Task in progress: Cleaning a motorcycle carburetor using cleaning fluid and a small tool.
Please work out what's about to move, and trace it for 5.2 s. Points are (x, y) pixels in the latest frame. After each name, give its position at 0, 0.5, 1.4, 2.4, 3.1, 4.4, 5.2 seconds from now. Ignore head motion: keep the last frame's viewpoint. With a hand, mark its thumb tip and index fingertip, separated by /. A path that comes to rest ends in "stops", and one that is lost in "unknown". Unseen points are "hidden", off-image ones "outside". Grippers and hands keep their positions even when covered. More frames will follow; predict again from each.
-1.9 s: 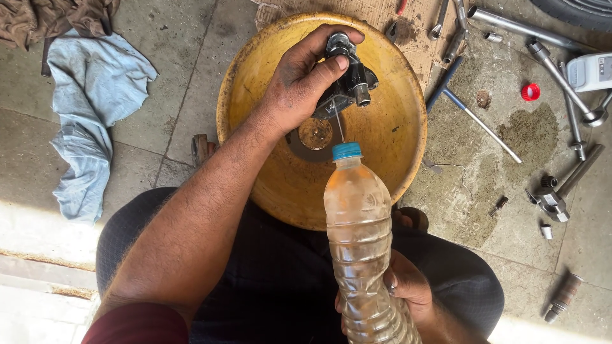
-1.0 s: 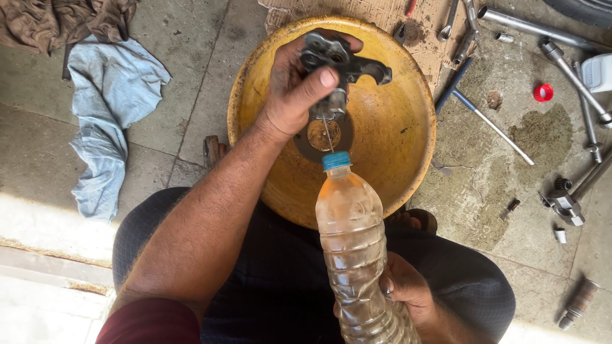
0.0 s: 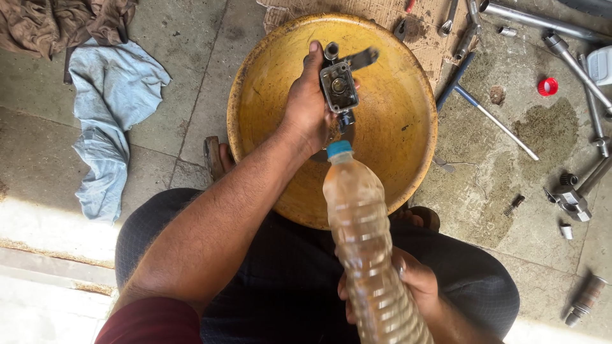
black metal carburetor body: (338, 84) (333, 99) (334, 91) (326, 81) (322, 75) (352, 72) (355, 72)
left hand: (311, 47)/(339, 76) (326, 60)/(333, 78) (343, 63)/(334, 70) (316, 43)/(331, 67) (307, 42)/(329, 70) (346, 83)/(357, 36) (347, 94)/(361, 34)
right hand: (401, 267)/(348, 257) (406, 251)/(342, 245) (401, 257)/(360, 251) (390, 270)/(358, 250) (404, 283)/(376, 266) (408, 271)/(363, 251) (407, 275)/(366, 250)

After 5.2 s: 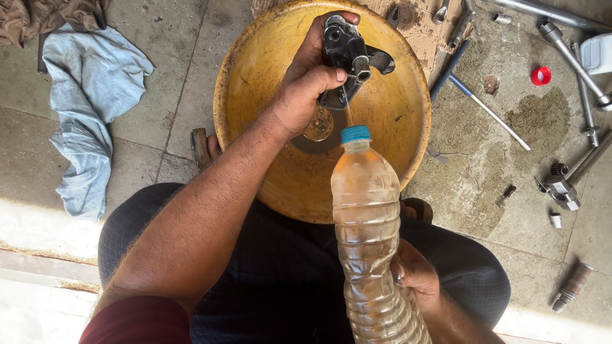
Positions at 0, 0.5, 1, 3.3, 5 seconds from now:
black metal carburetor body: (346, 59) (346, 59) (332, 52) (340, 72) (304, 68)
clear plastic bottle with blue cap: (368, 243) (366, 242) (357, 247) hidden (311, 209)
left hand: (338, 83)/(352, 19) (338, 87)/(353, 25) (345, 77)/outside (332, 94)/(351, 65) (294, 33)/(316, 58)
right hand: (400, 270)/(360, 245) (390, 330)/(345, 298) (396, 271)/(343, 247) unknown

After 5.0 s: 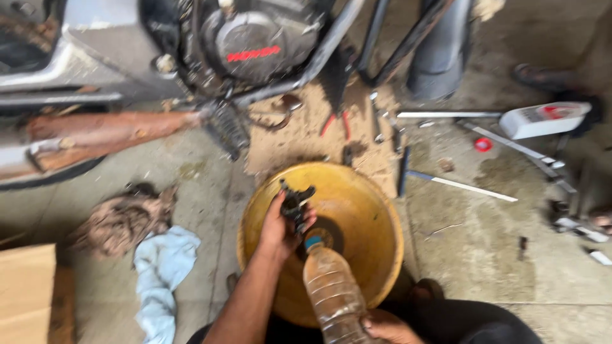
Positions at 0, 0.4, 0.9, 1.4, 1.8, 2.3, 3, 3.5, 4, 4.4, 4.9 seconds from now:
clear plastic bottle with blue cap: (339, 314) (345, 325) (342, 328) (341, 323) (341, 324) (344, 326) (352, 320) (350, 320) (343, 332) stops
left hand: (279, 190)/(300, 197) (272, 190)/(301, 197) (275, 191)/(302, 197) (287, 196)/(305, 196) (291, 206)/(302, 196) (289, 208)/(296, 188) (284, 215)/(297, 188) (286, 218)/(297, 189) (284, 215)/(294, 186) (288, 218)/(296, 188) (292, 221)/(299, 190)
right hand: (369, 327)/(347, 321) (370, 330)/(346, 324) (367, 332)/(342, 326) (369, 329)/(342, 323) (369, 330)/(342, 322) (372, 336)/(352, 326) (378, 328)/(354, 323) (375, 326)/(348, 325) (371, 338)/(347, 333) (373, 331)/(344, 333) (369, 336)/(342, 338)

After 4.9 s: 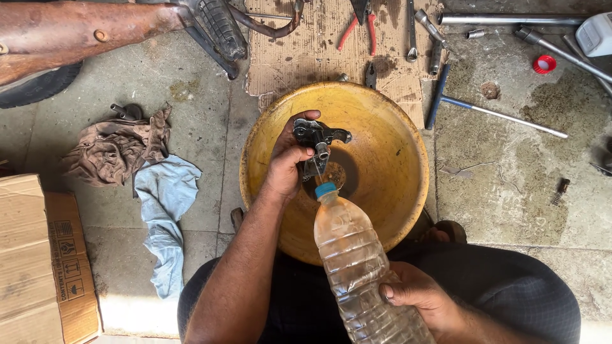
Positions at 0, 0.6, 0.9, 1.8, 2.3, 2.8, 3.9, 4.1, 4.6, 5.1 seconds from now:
black metal carburetor body: (315, 143) (315, 143) (316, 134) (323, 142) (321, 143) (321, 143) (319, 136) (319, 137) (319, 137) (310, 124)
clear plastic bottle with blue cap: (358, 274) (358, 273) (361, 275) (369, 275) (368, 276) (369, 278) (370, 280) (370, 280) (370, 281) (361, 287)
left hand: (306, 155)/(316, 115) (306, 154)/(317, 115) (320, 147)/(318, 110) (322, 155)/(335, 130) (329, 159)/(333, 132) (330, 158)/(330, 131) (327, 156)/(325, 123) (327, 156)/(325, 124) (329, 156)/(326, 123) (304, 128)/(298, 112)
right hand: (389, 287)/(357, 280) (390, 284)/(360, 273) (391, 289)/(361, 279) (402, 283)/(368, 278) (401, 288)/(369, 277) (402, 288)/(369, 277) (402, 291)/(368, 282) (402, 291)/(370, 282) (402, 291)/(367, 281) (396, 294)/(358, 288)

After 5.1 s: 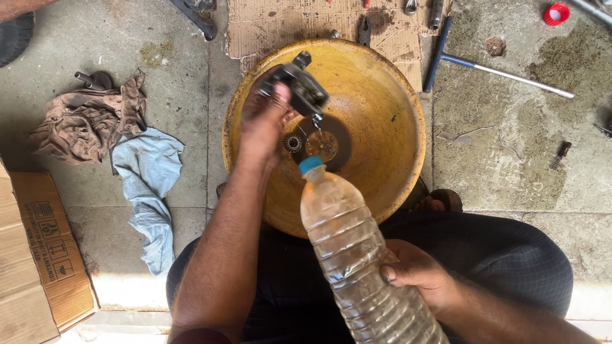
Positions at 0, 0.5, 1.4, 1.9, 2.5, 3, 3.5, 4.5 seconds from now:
black metal carburetor body: (300, 88) (284, 91) (286, 92) (287, 90) (292, 88) (295, 105) (302, 106) (305, 108)
left hand: (293, 93)/(286, 74) (255, 77)/(284, 81) (257, 79)/(286, 82) (258, 79)/(289, 82) (286, 86)/(285, 80) (279, 84)/(298, 84) (301, 100)/(303, 77) (306, 107)/(308, 78)

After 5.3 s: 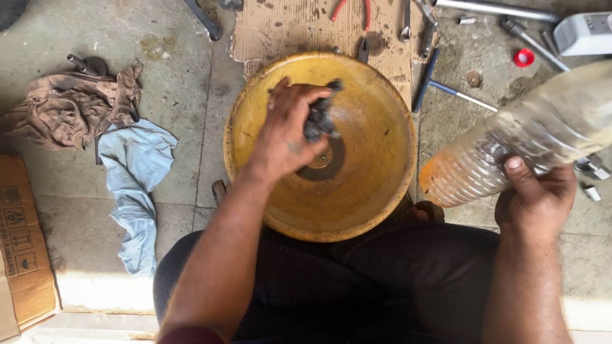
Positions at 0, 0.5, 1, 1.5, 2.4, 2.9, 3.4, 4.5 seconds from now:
black metal carburetor body: (318, 115) (309, 111) (318, 109) (305, 101) stops
clear plastic bottle with blue cap: (531, 134) (535, 129) (514, 137) (463, 173) (374, 244) (376, 243) (375, 245) (381, 238)
left hand: (325, 131)/(320, 87) (326, 129)/(321, 88) (336, 127)/(325, 80) (323, 117)/(313, 75) (319, 116)/(318, 82) (320, 117)/(320, 84) (324, 124)/(318, 81) (325, 125)/(310, 76)
right hand: (509, 158)/(529, 137) (517, 153)/(538, 133) (513, 160)/(513, 146) (484, 186)/(459, 177) (398, 237)/(362, 223) (400, 236)/(364, 218) (401, 241)/(362, 221) (409, 231)/(367, 214)

